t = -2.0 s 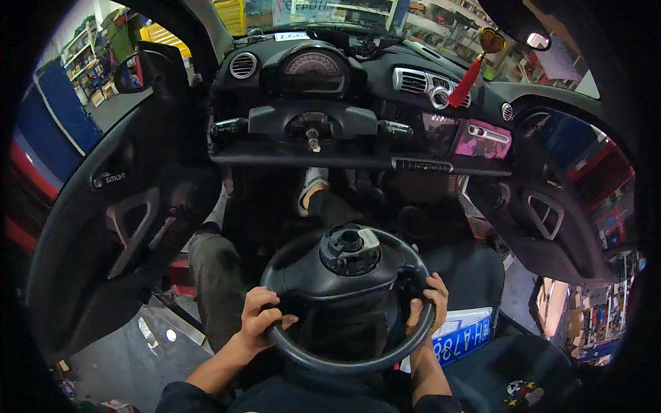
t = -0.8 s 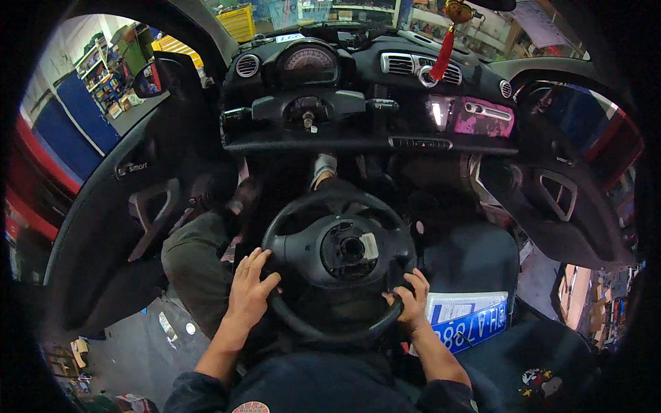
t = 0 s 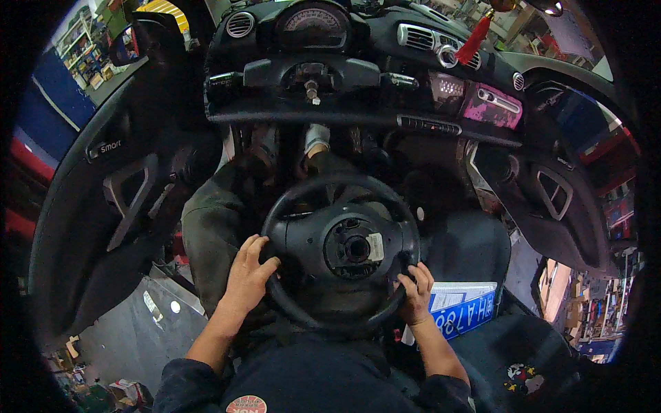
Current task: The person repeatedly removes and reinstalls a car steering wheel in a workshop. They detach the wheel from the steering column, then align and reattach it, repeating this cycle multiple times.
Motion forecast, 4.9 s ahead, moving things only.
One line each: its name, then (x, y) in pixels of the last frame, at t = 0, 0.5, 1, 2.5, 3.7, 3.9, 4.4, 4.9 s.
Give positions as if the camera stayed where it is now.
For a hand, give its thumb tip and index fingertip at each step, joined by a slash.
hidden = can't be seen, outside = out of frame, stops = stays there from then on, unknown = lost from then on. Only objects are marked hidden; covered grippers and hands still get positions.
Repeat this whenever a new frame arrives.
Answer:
left hand: (268, 271)/(275, 262) (282, 297)/(284, 252) (318, 280)/(319, 222) (313, 271)/(316, 220) (327, 270)/(330, 228) (327, 267)/(330, 228) (325, 265)/(332, 228) unknown

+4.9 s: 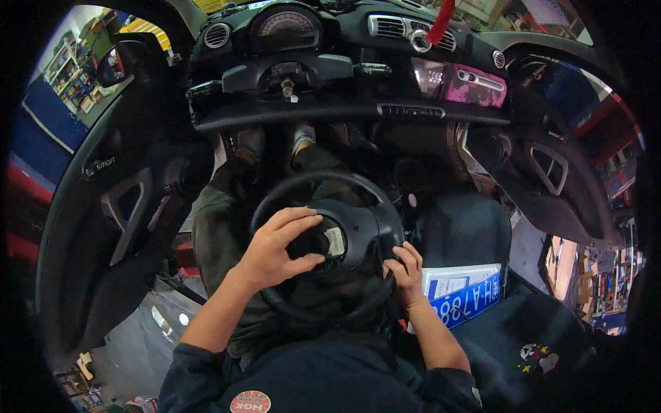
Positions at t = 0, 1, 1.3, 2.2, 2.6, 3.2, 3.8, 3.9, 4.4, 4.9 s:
black steering wheel: (327, 246) (326, 246) (327, 246) (327, 243) (322, 239) (301, 195) (290, 139) (289, 129) (290, 108) (300, 128)
right hand: (388, 267)/(386, 262) (391, 264)/(392, 261) (390, 265)/(391, 261) (385, 269)/(392, 262) (386, 253)/(399, 245) (384, 185)/(399, 174) (403, 170)/(400, 166) (406, 156)/(400, 159) (412, 131)/(401, 134) (416, 165)/(415, 164)

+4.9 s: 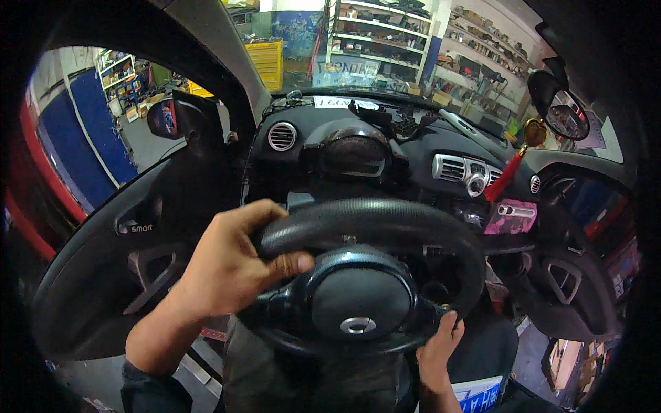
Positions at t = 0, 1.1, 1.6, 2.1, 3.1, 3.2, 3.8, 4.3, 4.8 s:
black steering wheel: (359, 284) (354, 324) (352, 326) (351, 332) (361, 281) (362, 279) (356, 253) stops
left hand: (314, 264)/(296, 244) (289, 348)/(295, 299) (295, 336)/(299, 312) (297, 358)/(300, 351) (301, 260)/(295, 230) (302, 251)/(294, 224) (313, 206)/(302, 193) (270, 217)/(254, 185) (267, 233)/(257, 238)
right hand: (447, 312)/(445, 306) (445, 326)/(428, 317) (450, 319)/(436, 311) (449, 320)/(430, 308) (434, 309)/(442, 299) (439, 306)/(443, 299) (445, 275)/(435, 279) (441, 267)/(433, 267) (441, 260)/(430, 265)

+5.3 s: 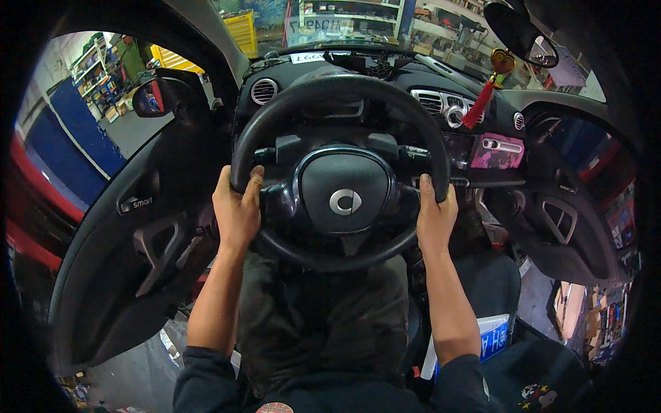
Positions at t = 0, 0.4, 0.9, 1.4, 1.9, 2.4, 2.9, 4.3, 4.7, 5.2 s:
black steering wheel: (342, 183) (341, 185) (340, 190) (339, 191) (339, 190) (340, 188) (340, 192) (317, 181) (394, 188) (363, 202)
left hand: (260, 169)/(252, 179) (262, 166)/(252, 177) (262, 163)/(252, 173) (263, 163)/(254, 169) (265, 162)/(254, 166) (265, 163)/(255, 165) (264, 162)/(253, 165) (280, 187)/(262, 181) (273, 217)/(305, 215) (356, 215)/(369, 200)
right hand: (425, 175)/(426, 189) (425, 173)/(425, 188) (423, 168)/(423, 180) (424, 166)/(425, 173) (427, 160)/(436, 166) (426, 158)/(436, 162) (426, 164)/(434, 166) (447, 176)/(446, 178) (477, 156)/(496, 143) (475, 97)/(483, 86)

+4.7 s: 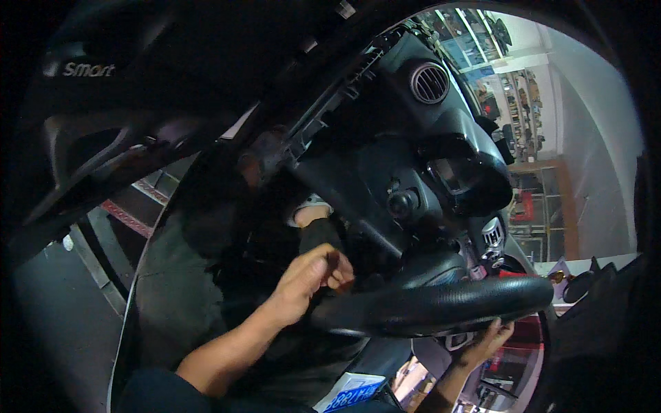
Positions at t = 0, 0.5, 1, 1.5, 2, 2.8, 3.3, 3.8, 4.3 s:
black steering wheel: (434, 294) (430, 317) (434, 320) (433, 313) (433, 308) (437, 297) stops
dark grey steering column cover: (426, 196) (426, 196) (426, 196) (426, 196) (426, 196) (427, 216) (414, 203) (430, 200) (433, 203)
left hand: (325, 267)/(348, 270) (387, 296)/(400, 280) (392, 300)/(405, 293) (392, 293)/(402, 286) (360, 243)/(360, 190) (404, 234)/(415, 171) (391, 208)/(393, 146) (416, 207)/(403, 140) (413, 215)/(388, 134)
right hand: (499, 321)/(507, 312) (537, 299)/(544, 297) (540, 288)/(536, 298) (536, 284)/(536, 297) (517, 310)/(529, 285) (445, 255)/(451, 222) (439, 244)/(448, 215) (453, 241)/(454, 224) (462, 237)/(458, 225)

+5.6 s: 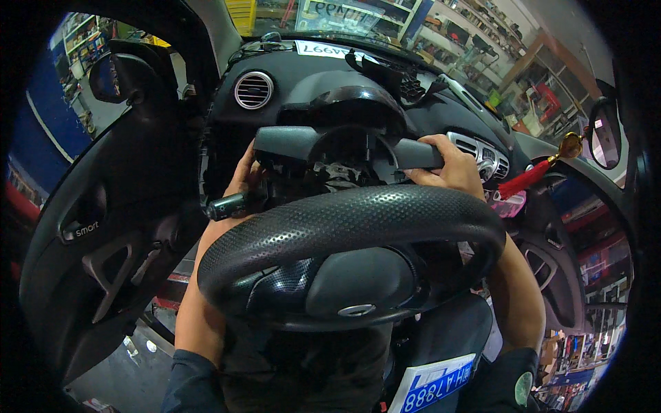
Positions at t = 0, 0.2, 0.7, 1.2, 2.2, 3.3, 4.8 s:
black steering wheel: (353, 266) (353, 266) (353, 266) (353, 266) (353, 266) (345, 272) (403, 335)
dark grey steering column cover: (347, 141) (348, 141) (346, 143) (353, 143) (385, 58) hidden (336, 57)
left hand: (288, 213)/(254, 141) (283, 214)/(253, 144) (263, 187)/(253, 151) (249, 160)/(255, 139) (207, 119)/(211, 96) (124, 343)/(123, 330) (318, 352)/(318, 326)
right hand: (406, 167)/(420, 143) (405, 170)/(419, 147) (406, 173)/(417, 145) (430, 173)/(435, 142) (455, 95)/(451, 74) (410, 155)/(432, 123) (411, 278)/(481, 226)

